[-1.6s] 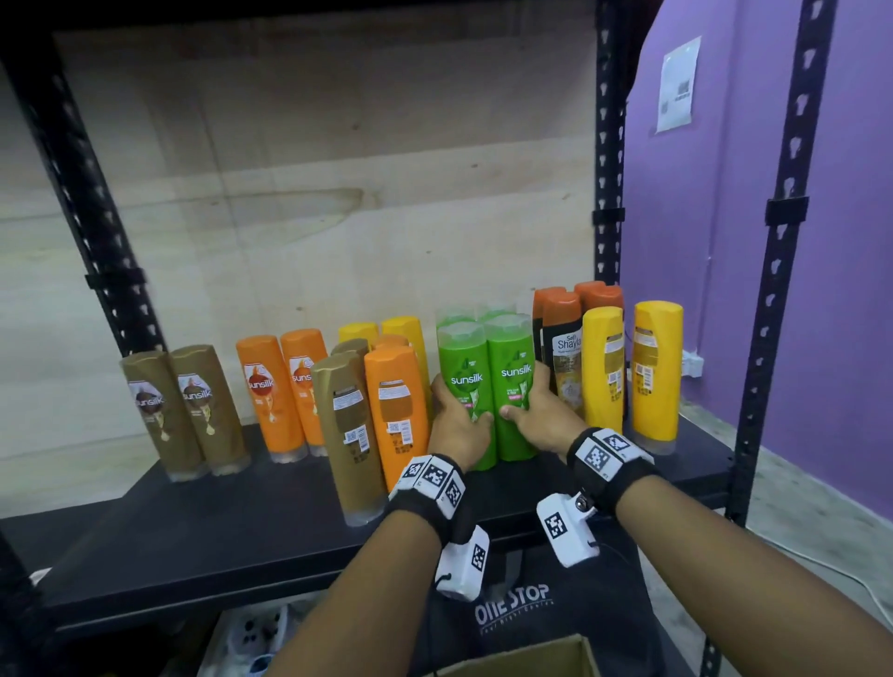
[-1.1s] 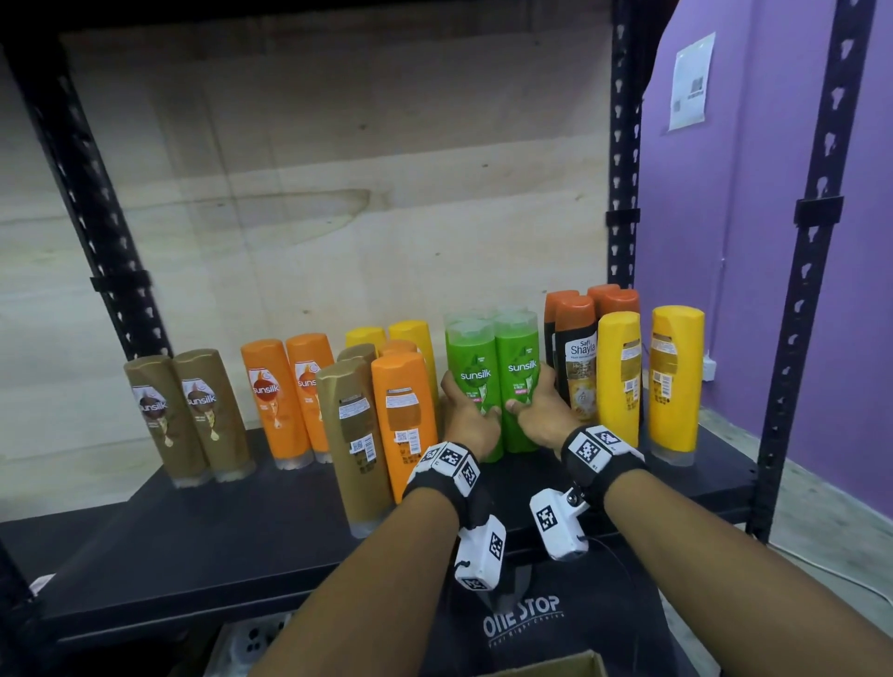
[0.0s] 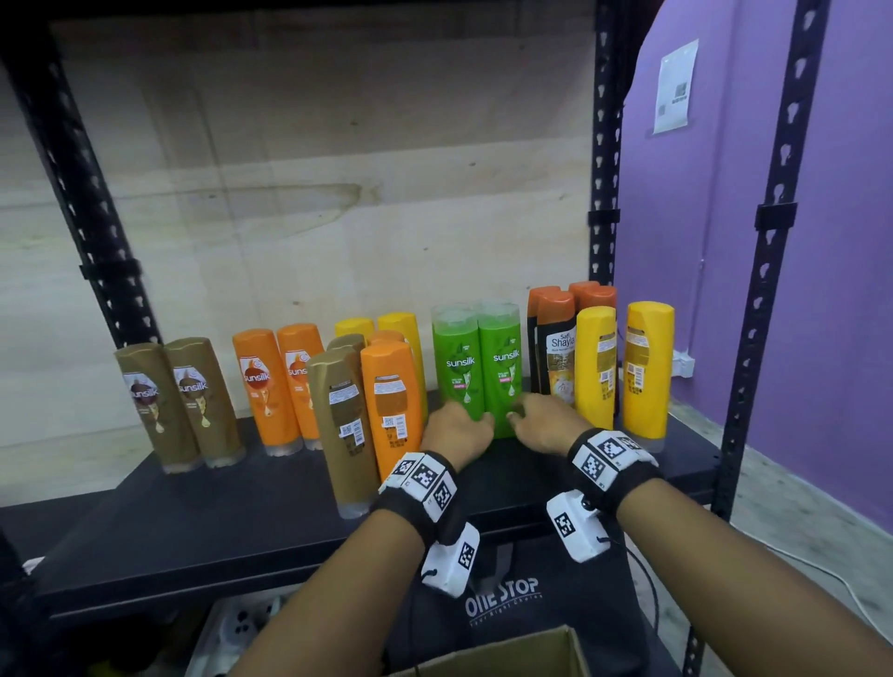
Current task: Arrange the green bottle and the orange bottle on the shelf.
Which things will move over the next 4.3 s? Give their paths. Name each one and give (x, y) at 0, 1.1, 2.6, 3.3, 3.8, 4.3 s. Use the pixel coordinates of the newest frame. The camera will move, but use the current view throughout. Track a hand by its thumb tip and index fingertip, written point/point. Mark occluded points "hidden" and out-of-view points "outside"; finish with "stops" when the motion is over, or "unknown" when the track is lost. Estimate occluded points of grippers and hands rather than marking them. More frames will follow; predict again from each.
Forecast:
orange Sunsilk bottle: (393, 412) (393, 412) (360, 430) (465, 424) (473, 412) (474, 390)
orange Sunsilk bottle: (388, 338) hidden (424, 415) (524, 410) (522, 406) (516, 387)
left hand: (488, 414)/(462, 406) (416, 399)/(387, 343) (364, 381)/(334, 326) (472, 382)/(441, 333) (480, 427)/(463, 404) (481, 435)/(461, 422)
right hand: (506, 414)/(514, 413) (435, 446)/(449, 458) (412, 383)/(418, 327) (521, 380)/(554, 318) (520, 439)/(536, 399) (516, 434)/(530, 406)

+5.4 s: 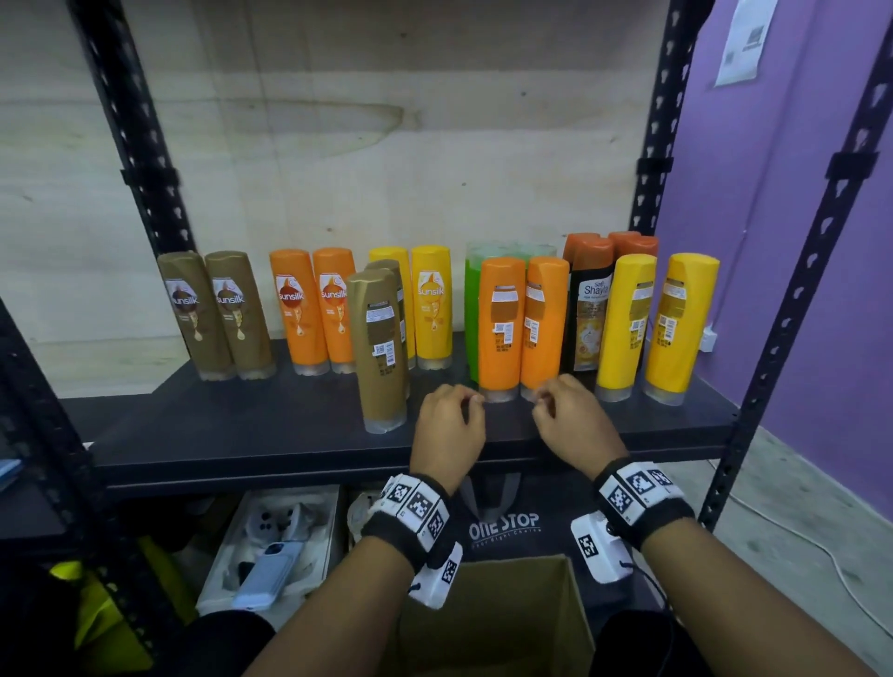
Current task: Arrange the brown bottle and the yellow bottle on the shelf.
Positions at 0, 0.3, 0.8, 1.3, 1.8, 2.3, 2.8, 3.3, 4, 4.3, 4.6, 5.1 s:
brown Sunsilk bottle: (378, 350) (378, 350) (374, 346) (339, 344) (331, 342) (331, 341) (332, 345) (434, 349) (502, 346) stops
brown Sunsilk bottle: (395, 314) (395, 314) (395, 314) (395, 314) (395, 314) (382, 333) (416, 346) (497, 353) (559, 350) (557, 347) (555, 343) (554, 338)
left hand: (473, 396)/(477, 398) (446, 395)/(433, 412) (389, 395)/(354, 376) (365, 387)/(333, 366) (356, 388)/(326, 354) (354, 369)/(328, 354) (355, 373)/(330, 356) (450, 384)/(433, 366) (522, 380)/(495, 364) (518, 384)/(486, 357) (518, 380)/(475, 352) (508, 424)/(485, 413)
right hand: (540, 401)/(535, 400) (496, 396)/(494, 406) (426, 398)/(425, 402) (417, 390)/(422, 397) (390, 360)/(417, 320) (374, 371)/(407, 342) (409, 381)/(436, 351) (488, 384)/(510, 356) (545, 383)/(566, 353) (551, 396)/(567, 359) (549, 393)/(567, 358) (547, 409)/(564, 374)

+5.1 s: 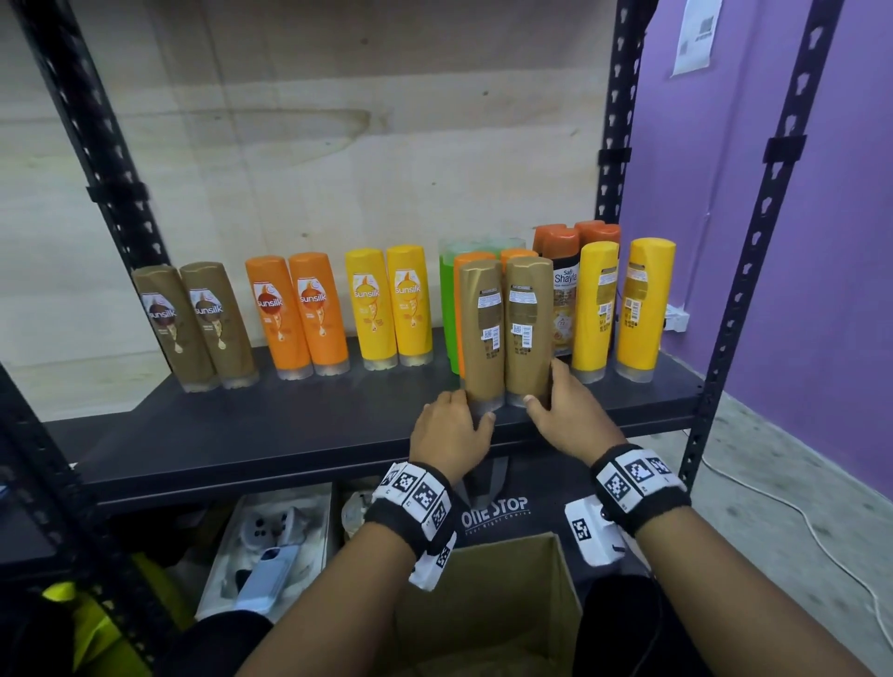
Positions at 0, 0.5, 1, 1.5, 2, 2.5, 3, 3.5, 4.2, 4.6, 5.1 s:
yellow Sunsilk bottle: (594, 311) (594, 311) (594, 311) (593, 307) (588, 310) (592, 317) (604, 347) (564, 343) (404, 353) (355, 372) (358, 357)
yellow Sunsilk bottle: (645, 310) (645, 310) (645, 310) (645, 307) (643, 309) (642, 313) (672, 344) (640, 347) (483, 355) (441, 368) (433, 357)
left hand: (490, 411)/(468, 403) (543, 393)/(529, 410) (618, 360)/(596, 367) (621, 303)/(587, 275) (618, 312)/(578, 298) (613, 321)/(586, 305) (628, 341)/(607, 323) (590, 337)/(556, 318) (425, 345)/(390, 326) (371, 363)/(340, 348) (370, 348)/(340, 334)
right hand: (526, 395)/(541, 361) (572, 398)/(578, 385) (653, 370)/(653, 372) (651, 321)/(683, 284) (640, 304)/(666, 270) (628, 319)/(648, 296) (671, 323)/(673, 310) (647, 317)/(638, 307) (482, 327)/(476, 318) (434, 342)/(429, 335) (424, 332)/(426, 321)

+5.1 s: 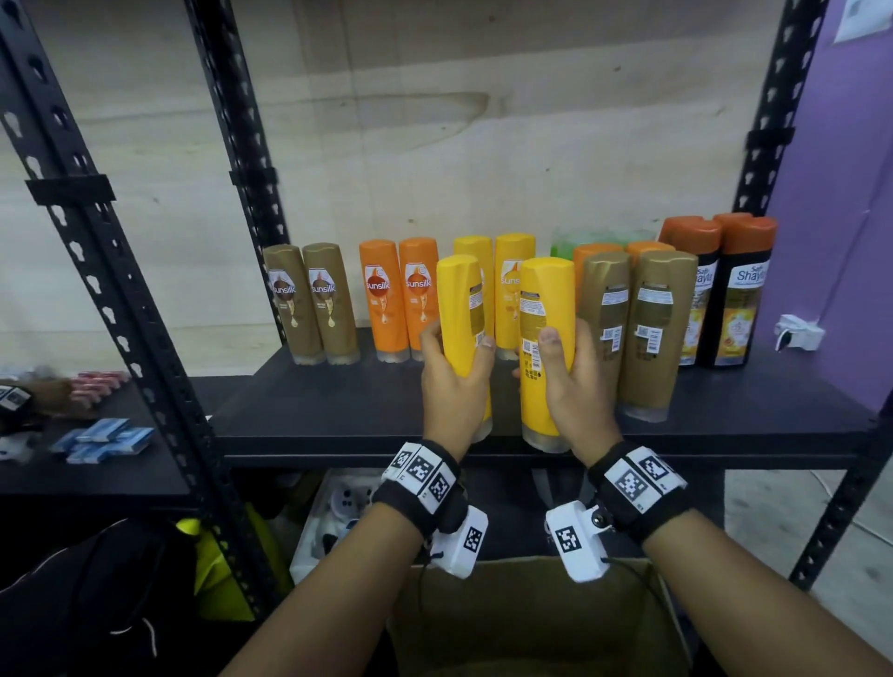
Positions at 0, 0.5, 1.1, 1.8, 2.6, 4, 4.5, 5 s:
yellow Sunsilk bottle: (463, 346) (473, 335) stops
yellow Sunsilk bottle: (547, 353) (531, 339) (522, 334) (519, 335) (530, 335) stops
left hand: (481, 338)/(451, 322) (493, 333)/(460, 315) (448, 324)/(479, 329) (453, 325)/(489, 330) (462, 326)/(472, 328) (491, 359)/(472, 339) (491, 367)/(456, 332) (492, 364)/(455, 335)
right hand: (546, 327)/(543, 314) (528, 333)/(542, 306) (532, 332)/(525, 324) (491, 359)/(528, 341) (520, 344)/(533, 344) (533, 344)/(539, 337) (513, 359)/(566, 301) (506, 362)/(561, 289)

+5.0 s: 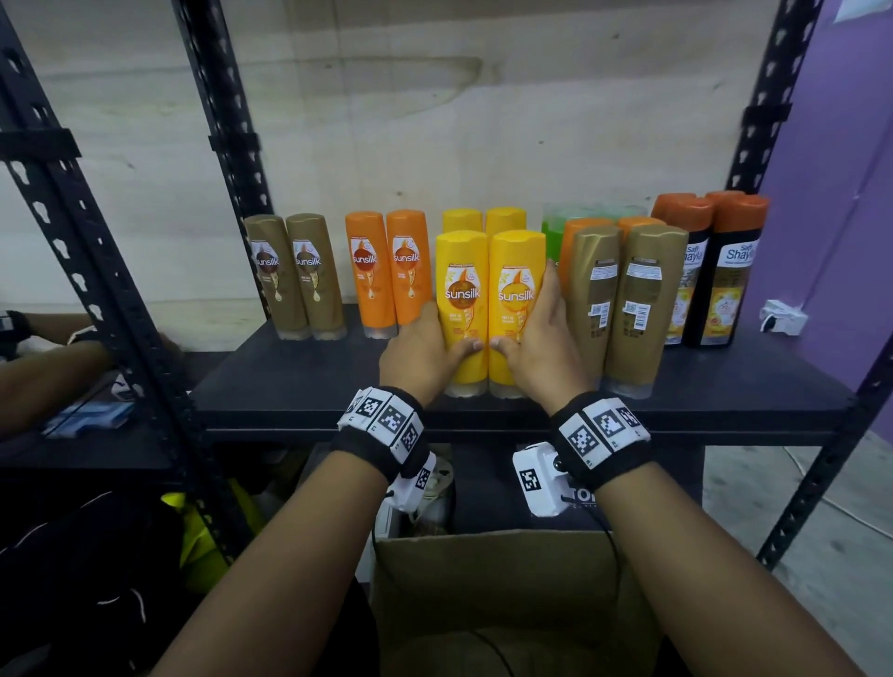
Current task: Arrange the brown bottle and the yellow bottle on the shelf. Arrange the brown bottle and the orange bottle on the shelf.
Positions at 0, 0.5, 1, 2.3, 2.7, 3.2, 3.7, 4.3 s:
yellow Sunsilk bottle: (463, 313) (462, 295) (464, 288) (465, 219) stops
yellow Sunsilk bottle: (515, 311) (507, 289) (507, 277) (512, 218) stops
left hand: (480, 339)/(443, 310) (476, 319)/(450, 296) (476, 308)/(452, 289) (478, 310)/(468, 324) (562, 298)/(549, 302) (606, 322)/(568, 310) (605, 334)/(572, 321) (597, 334)/(570, 320)
right hand: (494, 337)/(551, 263) (493, 318)/(539, 259) (493, 305)/(534, 252) (522, 321)/(519, 331) (619, 327)/(625, 347) (675, 340)/(686, 320) (644, 341)/(661, 312) (630, 347)/(655, 326)

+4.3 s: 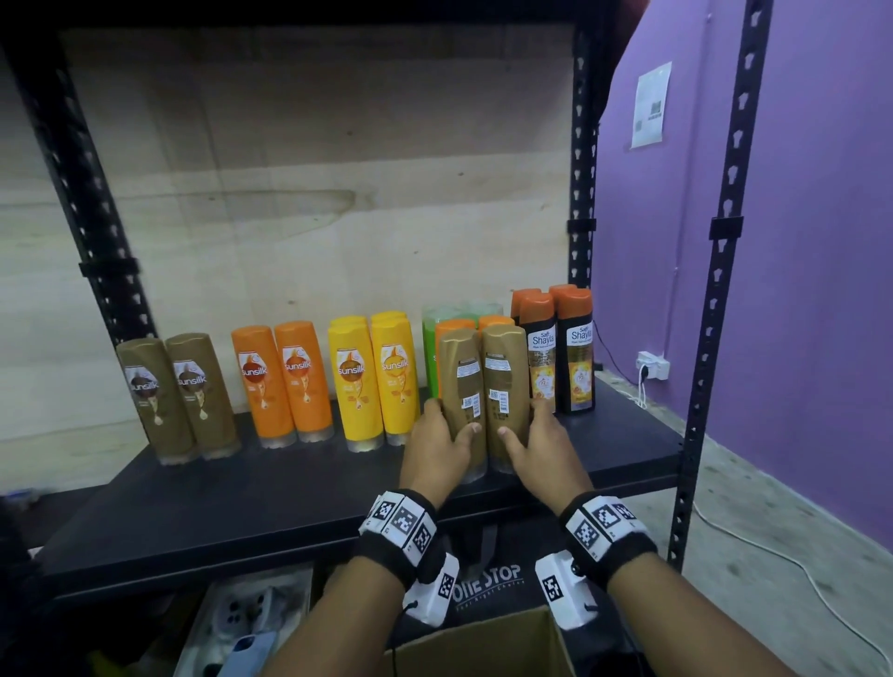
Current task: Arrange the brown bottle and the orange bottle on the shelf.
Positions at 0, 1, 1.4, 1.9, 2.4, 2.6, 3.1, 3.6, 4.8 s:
orange Sunsilk bottle: (441, 342) (441, 342) (441, 342) (441, 342) (441, 342) (441, 342) (441, 342) (441, 342) (454, 409)
orange Sunsilk bottle: (495, 321) (495, 321) (495, 321) (495, 321) (495, 321) (495, 321) (495, 321) (495, 321) (509, 394)
brown Sunsilk bottle: (463, 403) (355, 423) (353, 415) (353, 402) stops
brown Sunsilk bottle: (508, 398) (406, 420) (402, 411) (398, 397) stops
left hand: (475, 420)/(452, 409) (367, 441)/(350, 422) (364, 434)/(349, 421) (364, 421)/(347, 407) (363, 428)/(346, 423) (348, 441)/(336, 436) (412, 425)/(408, 438) (461, 421)/(447, 411) (468, 449)/(439, 434)
right hand: (504, 428)/(522, 406) (409, 454)/(426, 423) (407, 444)/(423, 413) (402, 432)/(418, 408) (407, 444)/(421, 424) (413, 444)/(422, 426) (470, 436)/(471, 443) (522, 423)/(523, 408) (499, 445)/(522, 425)

